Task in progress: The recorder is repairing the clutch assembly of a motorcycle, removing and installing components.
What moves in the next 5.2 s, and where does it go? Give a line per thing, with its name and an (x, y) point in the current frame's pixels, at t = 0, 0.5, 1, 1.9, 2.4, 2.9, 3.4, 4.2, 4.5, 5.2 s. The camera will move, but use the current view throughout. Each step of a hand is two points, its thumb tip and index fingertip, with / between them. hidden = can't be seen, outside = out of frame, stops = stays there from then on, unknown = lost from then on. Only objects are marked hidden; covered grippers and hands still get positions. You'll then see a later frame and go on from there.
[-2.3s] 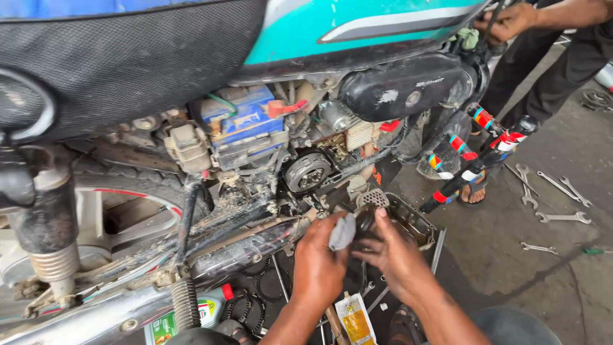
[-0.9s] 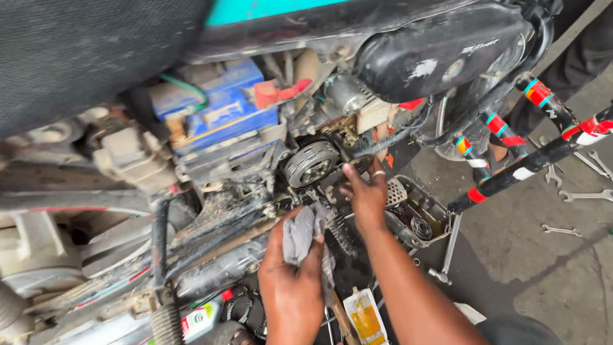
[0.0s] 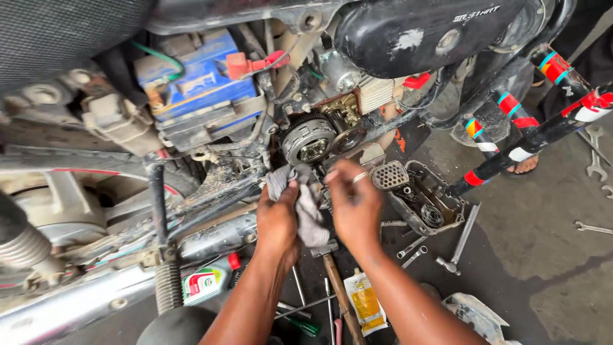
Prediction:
grey cloth rag: (303, 199) (331, 208) (340, 220) (348, 233) (351, 195) (331, 151) (331, 170) (339, 181) (362, 174) (314, 164)
small metal washer: hidden hidden hidden (344, 201) (304, 177) (294, 192) (302, 193) (310, 193) (312, 192) (304, 195)
left hand: (296, 183)/(294, 172) (322, 188)/(327, 180) (320, 188)/(319, 185) (342, 205)/(340, 202) (305, 182)/(309, 184) (289, 196)/(290, 197) (296, 196)/(296, 195) (305, 197)/(304, 196) (307, 197)/(305, 197) (299, 201)/(300, 199)
right hand: (335, 177)/(345, 162) (346, 209)/(349, 195) (342, 202)/(345, 196) (351, 207)/(351, 193) (357, 183)/(364, 174) (332, 154)/(338, 144) (340, 159)/(348, 145) (347, 149)/(342, 140) (379, 152)/(389, 145) (334, 152)/(346, 139)

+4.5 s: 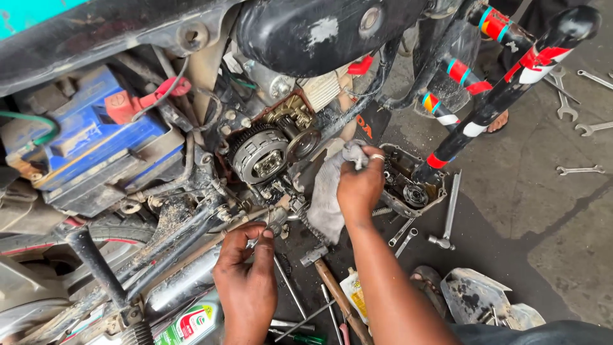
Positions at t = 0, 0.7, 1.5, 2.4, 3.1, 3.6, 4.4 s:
grey cloth rag: (331, 188) (279, 184) (294, 177) (300, 184) (287, 179) (281, 168) hidden
small metal washer: (272, 228) (266, 231) (267, 233) (267, 230) (266, 230) (267, 225) (261, 236)
left hand: (267, 236)/(265, 235) (261, 240)/(262, 237) (262, 238)/(264, 236) (262, 237)/(261, 234) (260, 237)/(262, 236) (261, 232)/(262, 232) (257, 245)/(262, 242)
right hand: (345, 160)/(354, 150) (298, 166)/(309, 149) (316, 152)/(322, 135) (306, 178)/(308, 156) (306, 168)/(313, 152) (308, 157)/(314, 136) (305, 329)/(300, 313)

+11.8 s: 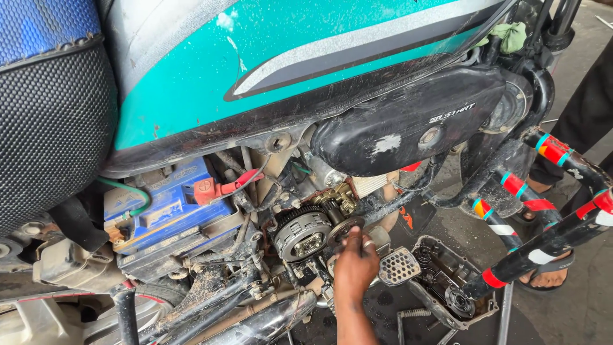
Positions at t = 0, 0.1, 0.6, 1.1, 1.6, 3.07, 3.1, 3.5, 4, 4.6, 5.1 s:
right hand: (352, 230)/(346, 236) (348, 234)/(346, 236) (338, 245)/(346, 232) (337, 255)/(345, 240) (333, 247)/(344, 239) outside outside outside outside outside outside

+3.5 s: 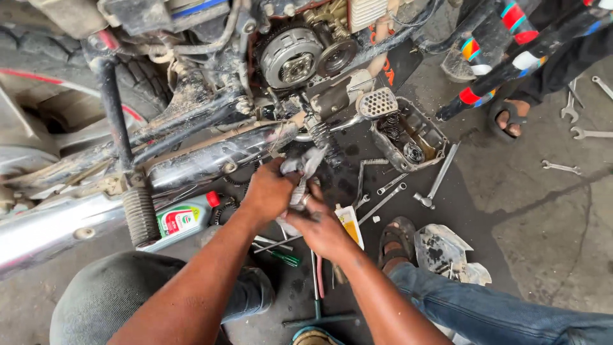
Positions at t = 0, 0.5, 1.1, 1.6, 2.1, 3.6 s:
grey cloth rag: (304, 178) (295, 161) (281, 155) (288, 196) (274, 150) (319, 239)
wooden-handled hammer: (321, 230) (326, 227) (323, 225) (346, 249) (331, 241) (396, 171)
left hand: (299, 172)/(291, 163) (293, 163)/(281, 143) (279, 166)/(268, 151) (291, 183)/(285, 159) (280, 140)/(275, 121) (274, 234)/(273, 233)
right hand: (287, 213)/(286, 191) (330, 238)/(341, 235) (316, 237)/(321, 242) (358, 276)/(363, 251) (340, 264)/(337, 242) (390, 215)/(397, 201)

